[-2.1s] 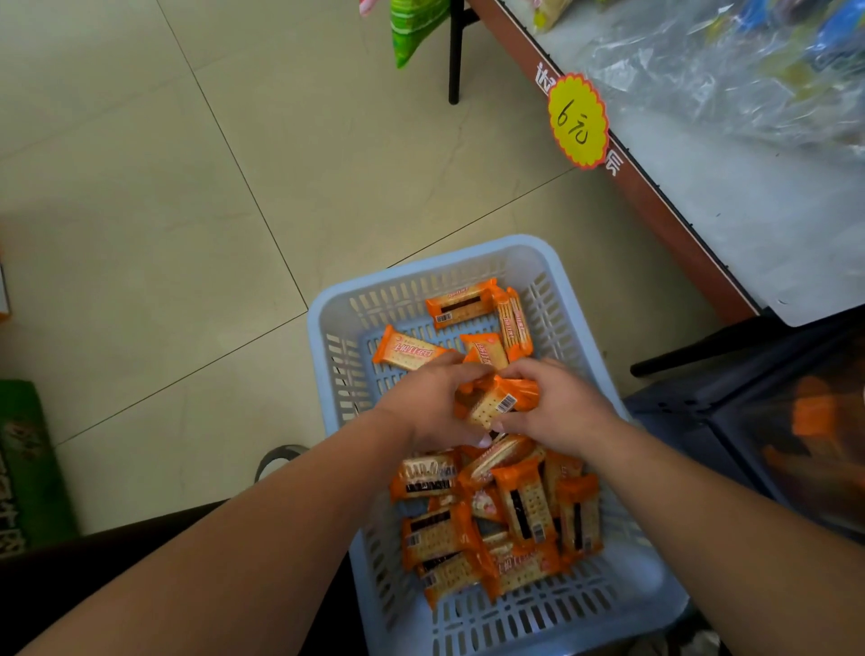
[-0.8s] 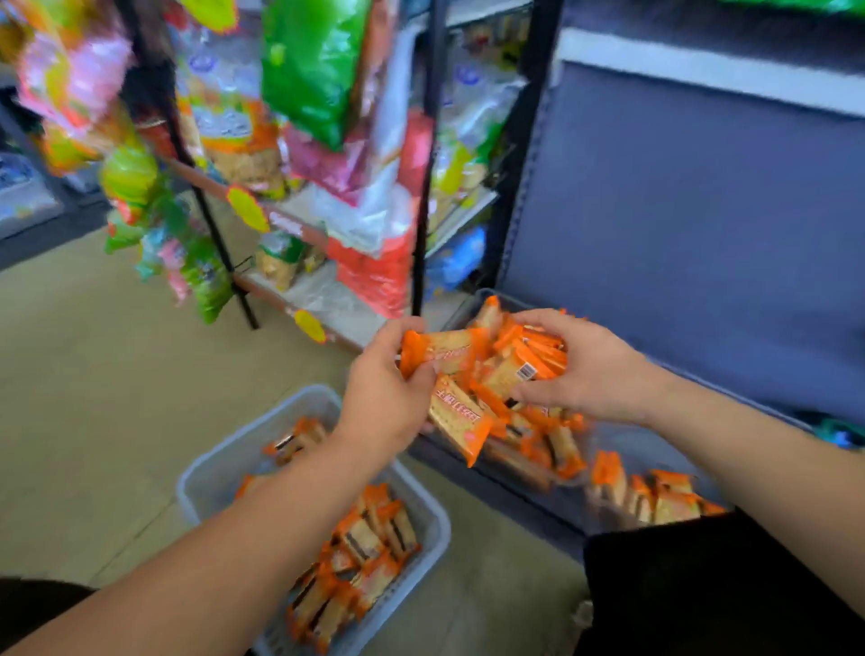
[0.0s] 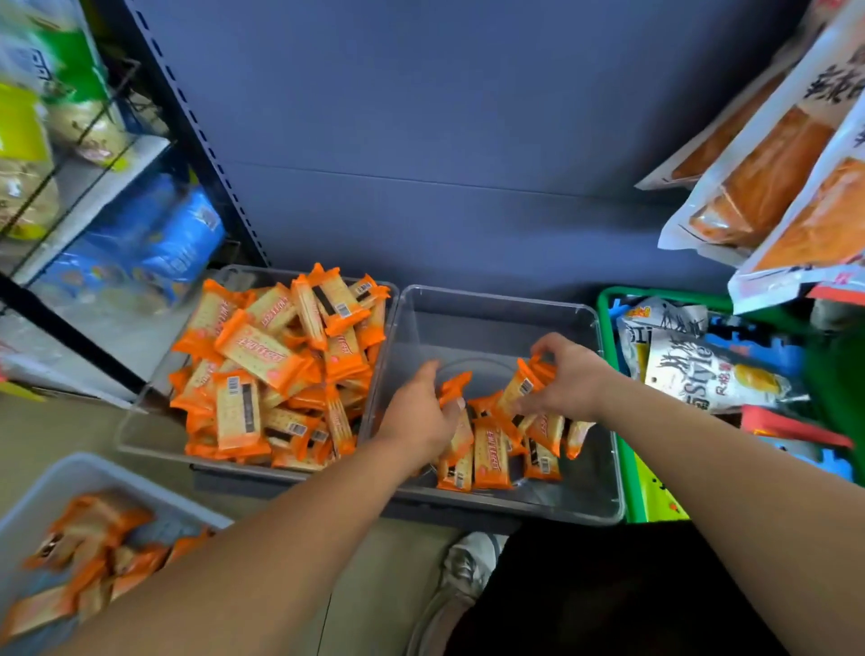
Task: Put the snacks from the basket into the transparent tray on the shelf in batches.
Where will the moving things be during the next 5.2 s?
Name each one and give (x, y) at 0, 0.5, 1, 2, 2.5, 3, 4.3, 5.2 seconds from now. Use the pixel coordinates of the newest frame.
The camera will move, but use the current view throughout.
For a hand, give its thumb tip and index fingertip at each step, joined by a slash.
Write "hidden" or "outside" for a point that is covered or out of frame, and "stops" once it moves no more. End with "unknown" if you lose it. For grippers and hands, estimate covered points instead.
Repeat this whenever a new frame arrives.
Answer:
bunch of orange snack packs: (524, 388) (441, 429) hidden hidden hidden hidden hidden hidden
bunch of orange snack packs: (456, 413) (393, 409) hidden hidden hidden hidden hidden hidden
bunch of orange snack packs: (179, 631) (179, 631) (179, 631) (166, 626) (163, 619) (169, 607) (73, 582) (406, 324)
left hand: (460, 399)/(442, 361) (315, 432)/(324, 413) (32, 611)/(38, 599) outside/(85, 639) outside/(94, 636) (133, 624)/(111, 621) (45, 614)/outside (410, 314)/(363, 282)
right hand: (513, 407)/(529, 350) (400, 394)/(425, 376) (17, 612)/(71, 588) outside/(163, 539) (142, 637)/(155, 565) (125, 623)/(142, 536) (43, 589)/(40, 568) (418, 325)/(431, 322)

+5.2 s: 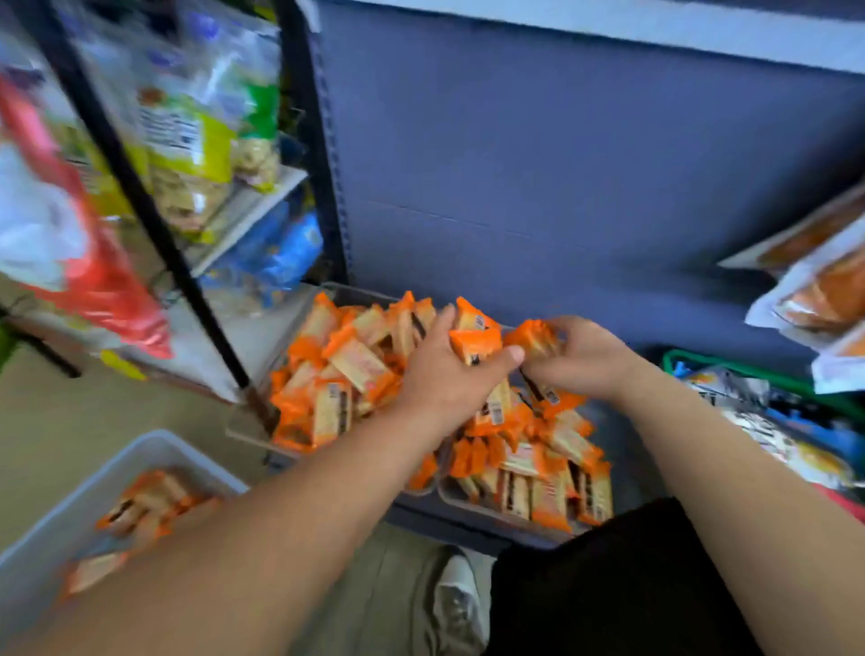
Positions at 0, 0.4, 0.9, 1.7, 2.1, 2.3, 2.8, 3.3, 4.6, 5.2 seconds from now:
bunch of orange snack packs: (497, 358) (527, 397) hidden hidden hidden hidden hidden hidden hidden hidden
bunch of orange snack packs: hidden hidden hidden (249, 581) (224, 594) (157, 568) (143, 552) (155, 563) (184, 570) (198, 449)
left hand: (523, 352)/(469, 316) (529, 406)/(491, 370) (328, 462)/(332, 446) (240, 640)/(232, 630) (203, 645)/(187, 649) (112, 586)/(93, 608) (107, 554)/(95, 567) (118, 568)/(90, 588) (173, 578)/(159, 554) (201, 460)/(186, 423)
right hand: (520, 362)/(528, 361) (537, 396)/(547, 383) (356, 429)/(380, 433) (221, 564)/(241, 555) (220, 572)/(228, 562) (188, 542)/(198, 536) (144, 539)/(166, 532) (166, 536)/(180, 535) (186, 550)/(213, 512) (218, 447)/(244, 388)

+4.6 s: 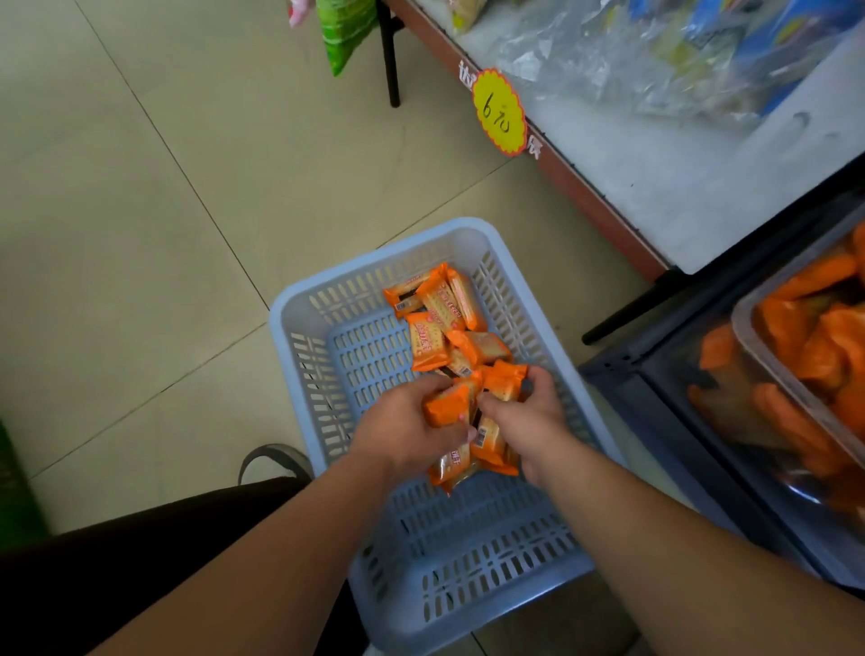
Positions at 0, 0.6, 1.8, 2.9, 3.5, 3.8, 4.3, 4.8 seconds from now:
bunch of orange snack packs: (473, 417) outside outside hidden hidden hidden hidden hidden
bunch of orange snack packs: (439, 314) (439, 314) (439, 314) (450, 354) (444, 342) (450, 351) (438, 377) (438, 405)
left hand: (477, 431)/(457, 383) outside outside (471, 467)/(459, 458) (433, 324)/(423, 306) (440, 328)/(434, 299) (423, 365)/(395, 345) (439, 443)/(418, 440)
right hand: (478, 395)/(511, 366) outside outside (460, 396)/(458, 361) (449, 430)/(446, 372) (453, 443)/(449, 386) (455, 429)/(456, 378) (442, 380)/(433, 347)

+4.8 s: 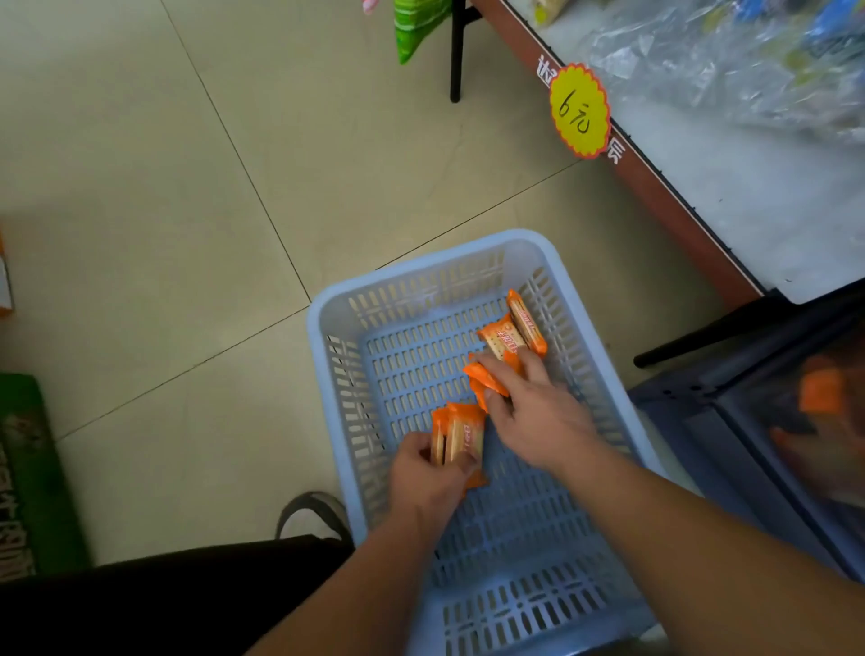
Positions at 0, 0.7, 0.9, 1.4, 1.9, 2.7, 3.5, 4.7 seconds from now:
bunch of orange snack packs: (473, 413) (477, 384) (481, 370) (480, 366) (473, 379) (483, 355) hidden hidden
left hand: (475, 453)/(453, 448) (473, 337)/(435, 357) (481, 345)/(440, 348) (496, 373)/(466, 362) (487, 379)/(453, 356) (511, 368)/(432, 303) unknown
right hand: (487, 388)/(479, 351) (489, 362)/(479, 321) (508, 358)/(520, 302) (490, 381)/(501, 340) (492, 384)/(505, 338) (511, 348)/(520, 301) unknown

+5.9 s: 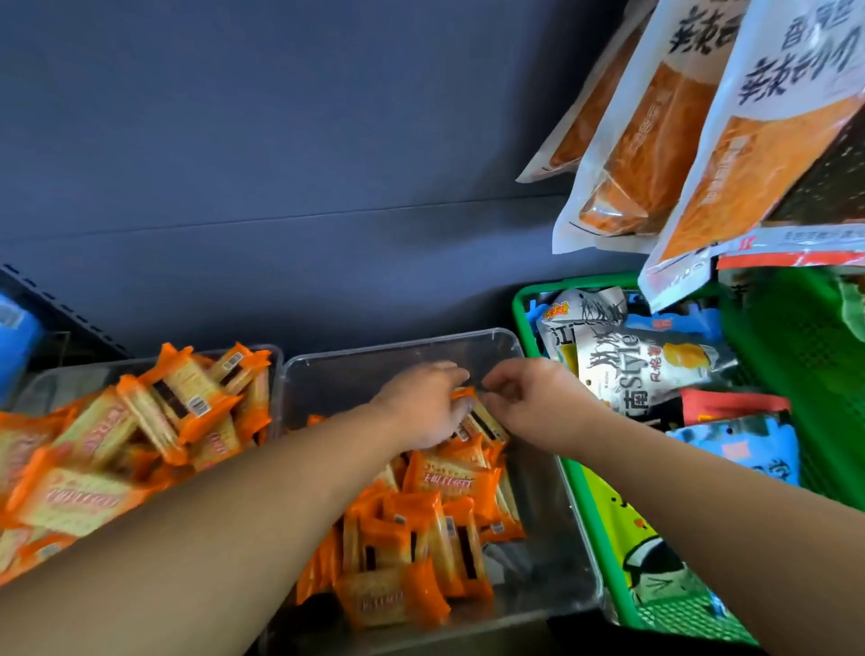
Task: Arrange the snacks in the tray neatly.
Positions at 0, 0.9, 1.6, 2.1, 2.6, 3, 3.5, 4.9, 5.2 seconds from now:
orange cracker pack: (476, 417) (481, 434) (404, 396) (439, 365) (436, 367) (441, 410) hidden hidden hidden
orange cracker pack: hidden hidden (494, 379) (488, 372) (505, 375) (503, 386) (534, 370) (517, 374) (519, 370)
left hand: (474, 397)/(464, 372) (481, 445)/(464, 417) (411, 414)/(403, 380) (441, 387)/(439, 360) (423, 390)/(438, 360) (433, 410)/(449, 366) (476, 366)/(478, 346) (464, 440)/(449, 388) (447, 439)/(444, 404)
right hand: (488, 393)/(484, 386) (493, 406)/(480, 383) (479, 394)/(497, 379) (477, 375)/(508, 356) (499, 361)/(507, 348) (496, 359)/(489, 363) (518, 352)/(528, 344) (509, 371)/(530, 344) (512, 368)/(526, 341)

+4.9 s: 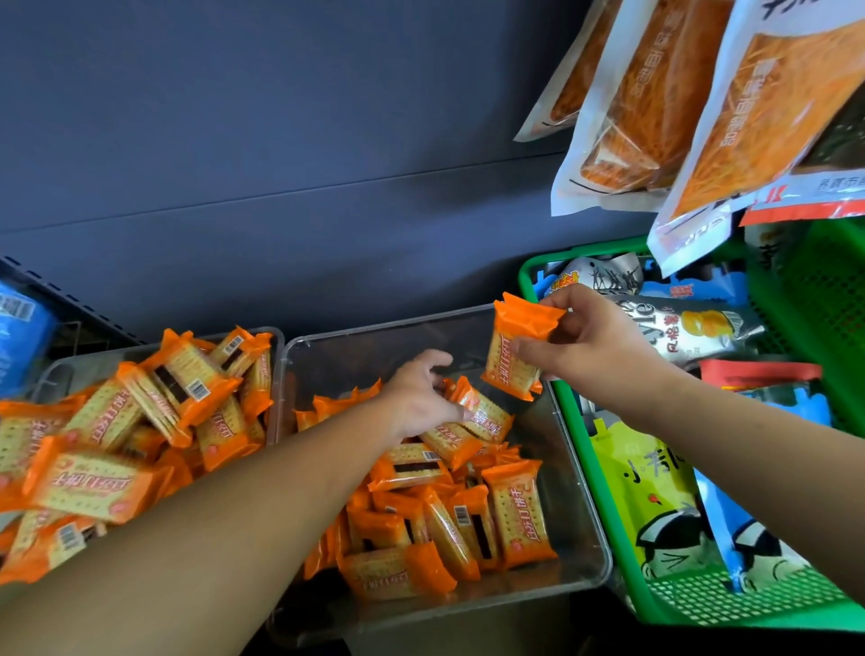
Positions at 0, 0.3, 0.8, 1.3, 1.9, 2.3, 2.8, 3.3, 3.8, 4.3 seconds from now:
orange cracker pack: (518, 348) (522, 345) (479, 357) (478, 360) (488, 369) (496, 377) stops
orange cracker pack: (478, 410) (465, 404) (396, 394) (426, 374) (447, 354) (496, 325) (525, 313) (525, 321) (517, 317) (461, 328)
orange cracker pack: hidden hidden hidden (459, 408) (459, 408) (459, 408) (467, 400) (484, 370) (475, 358) hidden
left hand: (470, 418)/(454, 366) (451, 416)/(447, 382) (386, 402)/(379, 348) (415, 380)/(404, 328) (435, 351)/(421, 312) (440, 339)/(432, 355) (474, 413)/(449, 382) (479, 379)/(473, 356) (452, 355)/(467, 337) (440, 340)/(425, 306)
right hand: (510, 345)/(532, 316) (513, 342)/(528, 313) (480, 356)/(483, 319) (487, 356)/(487, 319) (449, 366)/(436, 326) (489, 330)/(488, 297) (512, 313)/(517, 285) (514, 326)/(532, 294) (505, 321)/(523, 289) (485, 327)/(473, 310)

